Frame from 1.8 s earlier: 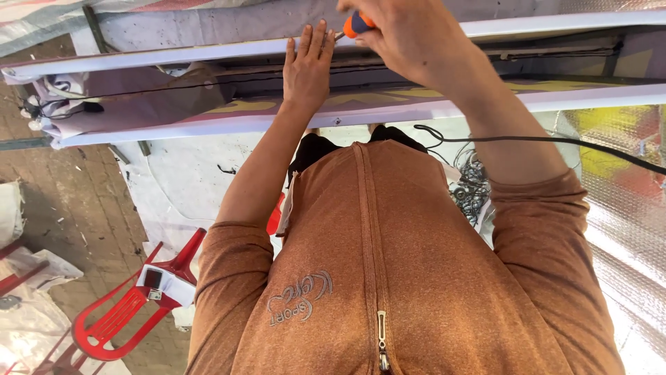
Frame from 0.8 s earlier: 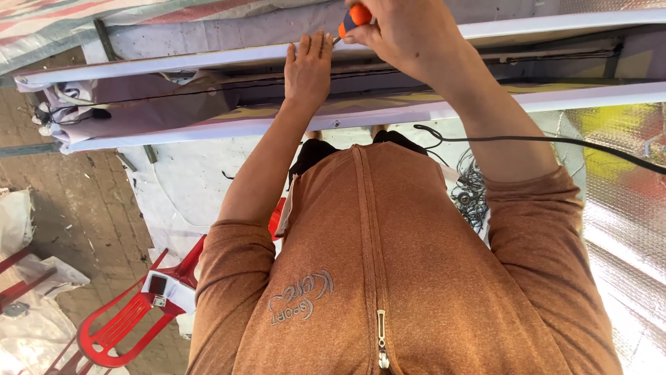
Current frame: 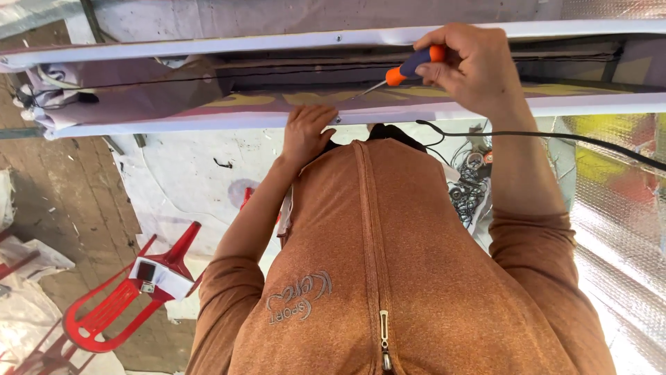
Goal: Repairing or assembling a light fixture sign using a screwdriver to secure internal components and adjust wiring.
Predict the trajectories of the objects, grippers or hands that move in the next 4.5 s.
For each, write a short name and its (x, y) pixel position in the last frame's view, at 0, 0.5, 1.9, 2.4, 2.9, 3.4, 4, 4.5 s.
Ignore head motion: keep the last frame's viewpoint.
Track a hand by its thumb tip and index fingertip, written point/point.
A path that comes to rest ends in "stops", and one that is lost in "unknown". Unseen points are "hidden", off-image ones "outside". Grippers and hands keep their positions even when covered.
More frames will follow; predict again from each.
orange and blue screwdriver: (401, 73) (385, 89) (377, 111) (375, 114) (372, 108) (448, 34) (507, 74) (474, 115)
left hand: (331, 127)/(334, 112) (336, 123)/(337, 112) (338, 122)/(338, 114) (338, 120)/(340, 115) (337, 120)/(340, 115) (278, 124)/(276, 113) (174, 102)/(186, 100) (186, 91)/(190, 92)
right hand: (418, 68)/(420, 46) (399, 85)/(402, 65) (380, 117)/(385, 102) (378, 121)/(382, 105) (376, 110)/(384, 92) (469, 43)/(491, 33) (490, 79)/(507, 59) (464, 108)/(467, 108)

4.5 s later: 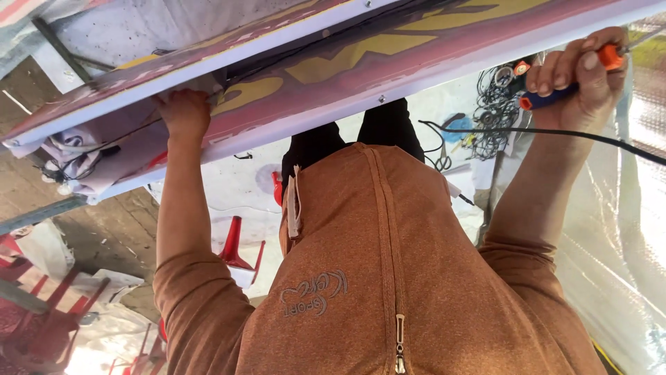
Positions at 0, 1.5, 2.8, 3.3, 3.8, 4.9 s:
orange and blue screwdriver: (601, 60) (570, 62) (352, 83) (306, 96) (302, 98) (269, 111)
left hand: (203, 105)/(206, 104) (139, 144)/(137, 140) (279, 118)/(277, 122) (281, 114)/(278, 119) (284, 115)/(275, 124) (253, 126)/(248, 130)
right hand: (587, 55)/(585, 52) (557, 46)/(557, 47) (345, 94)/(349, 90) (297, 116)/(310, 105) (296, 115)/(308, 107) (263, 132)/(272, 120)

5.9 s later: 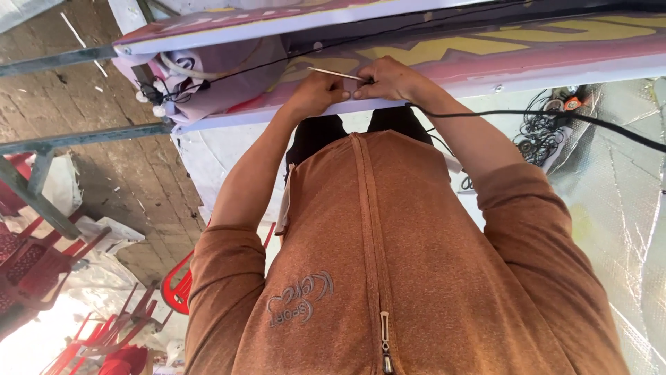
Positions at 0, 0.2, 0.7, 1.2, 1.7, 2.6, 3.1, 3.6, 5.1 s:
orange and blue screwdriver: (366, 80) (388, 72) (404, 76) (403, 73) (396, 75) (417, 102) (415, 101) (396, 95) (307, 102)
left hand: (347, 95)/(337, 97) (349, 95)/(337, 97) (374, 93)/(362, 95) (375, 89)/(362, 92) (375, 88)/(362, 91) (374, 90)/(366, 92) (346, 98)/(347, 88) (365, 109)/(356, 97) (263, 121)/(254, 112)
right hand: (355, 96)/(368, 93) (372, 82)/(390, 87) (393, 91)/(406, 89) (390, 90)/(402, 89) (384, 89)/(399, 88) (390, 108)/(396, 94) (391, 106)/(398, 91) (370, 107)/(381, 93) (296, 120)/(300, 102)

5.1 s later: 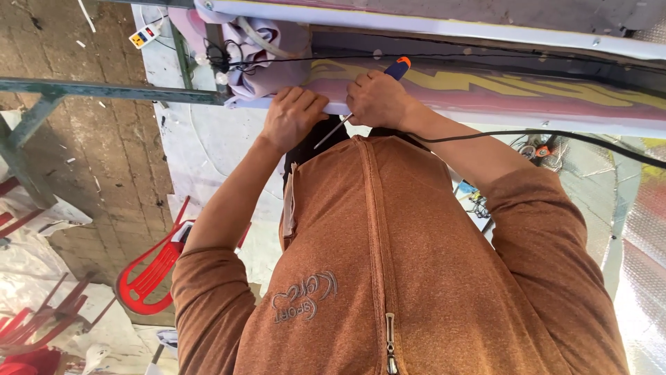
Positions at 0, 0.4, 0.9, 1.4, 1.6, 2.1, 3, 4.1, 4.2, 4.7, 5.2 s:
orange and blue screwdriver: (364, 102) (349, 99) (383, 113) (371, 108) (360, 109) (373, 112) (378, 109) (408, 104) (416, 108) (408, 107) (513, 89)
left hand: (331, 111)/(324, 101) (325, 112)/(324, 99) (335, 111)/(335, 100) (337, 108)/(338, 101) (334, 106)/(336, 100) (336, 104)/(338, 101) (340, 115)/(340, 101) (375, 112)/(376, 102) (380, 110)/(377, 102) (374, 106)/(375, 101) (379, 114)/(378, 101)
right hand: (348, 118)/(357, 100) (330, 118)/(339, 98) (364, 113)/(366, 101) (351, 109)/(359, 107) (341, 107)/(349, 106) (346, 108)/(357, 102) (357, 114)/(368, 106) (381, 123)/(395, 106) (386, 122)/(397, 104) (381, 117)/(400, 104) (508, 96)/(502, 84)

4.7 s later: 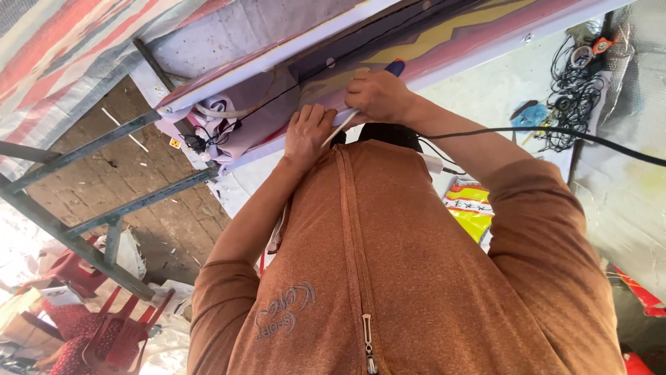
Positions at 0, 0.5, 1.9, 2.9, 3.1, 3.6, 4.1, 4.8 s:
orange and blue screwdriver: (366, 101) (437, 40) (382, 74) (379, 57) (412, 48) (424, 39) (434, 18) (434, 34)
left hand: (331, 118)/(330, 113) (341, 121)/(333, 111) (359, 111)/(355, 97) (354, 101)/(354, 101) (369, 90)/(371, 90) (416, 76)/(416, 74) (414, 77)/(411, 79) (421, 75)/(425, 64)
right hand: (345, 122)/(358, 102) (434, 51)/(426, 40) (378, 95)/(379, 84) (379, 92)/(384, 91) (409, 78)/(416, 81) (426, 79)/(430, 75) (433, 69)/(432, 58) (442, 73)/(434, 57)

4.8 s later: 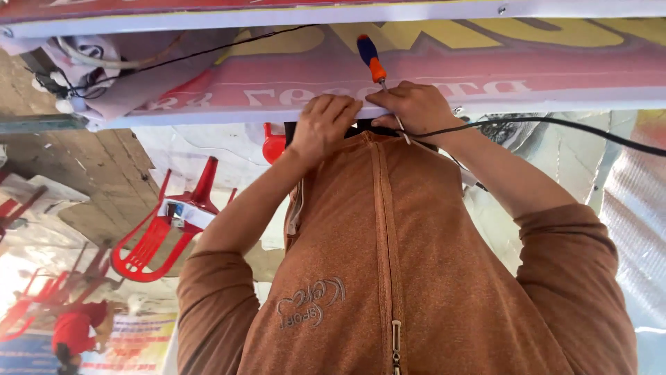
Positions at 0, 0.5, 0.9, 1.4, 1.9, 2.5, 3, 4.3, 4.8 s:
orange and blue screwdriver: (379, 75) (400, 75) (393, 90) (397, 92) (424, 84) (417, 77) (630, 85) (454, 102) (441, 101)
left hand: (351, 114)/(359, 105) (380, 117)/(360, 109) (378, 108)/(357, 111) (380, 104)/(359, 108) (378, 102)/(358, 109) (410, 121)/(402, 109) (407, 120)/(399, 105) (407, 117)/(404, 105) (404, 114)/(401, 104)
right hand: (372, 119)/(371, 98) (393, 114)/(400, 102) (389, 111)/(400, 105) (387, 104)/(405, 107) (406, 105)/(428, 105) (422, 113)/(427, 100) (637, 62)/(614, 66) (416, 114)/(423, 100) (405, 115)/(414, 103)

